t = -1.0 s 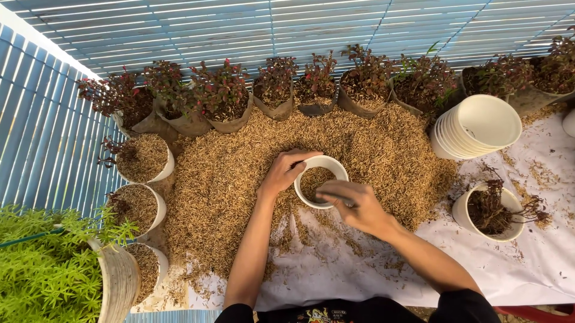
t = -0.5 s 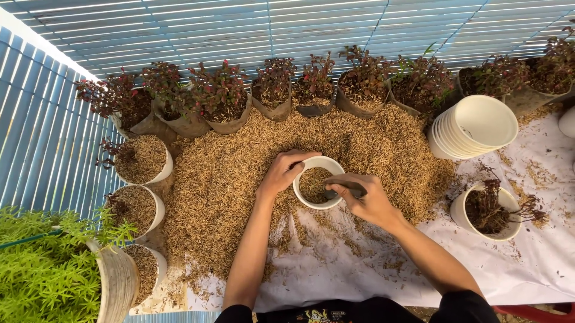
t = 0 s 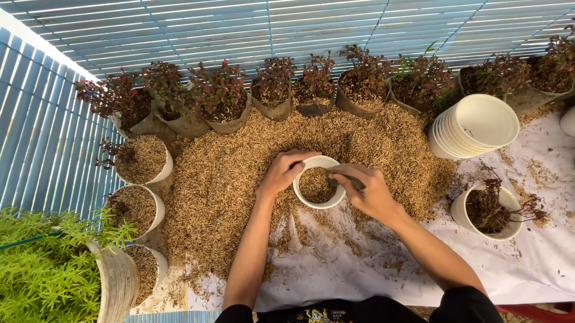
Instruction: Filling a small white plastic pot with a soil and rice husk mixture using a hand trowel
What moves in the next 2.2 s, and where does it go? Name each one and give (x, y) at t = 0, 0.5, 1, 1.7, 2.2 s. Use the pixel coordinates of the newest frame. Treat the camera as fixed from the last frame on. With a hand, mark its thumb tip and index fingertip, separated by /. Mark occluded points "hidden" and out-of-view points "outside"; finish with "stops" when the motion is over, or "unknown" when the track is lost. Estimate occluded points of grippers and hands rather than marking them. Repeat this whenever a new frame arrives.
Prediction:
small dark-handled hand trowel: (346, 180) (339, 175) (334, 175) (325, 186) (324, 198)
right hand: (336, 177)/(328, 173) (336, 172)/(325, 167) (328, 173)/(319, 168) (321, 183)/(306, 179) (325, 196)/(308, 191)

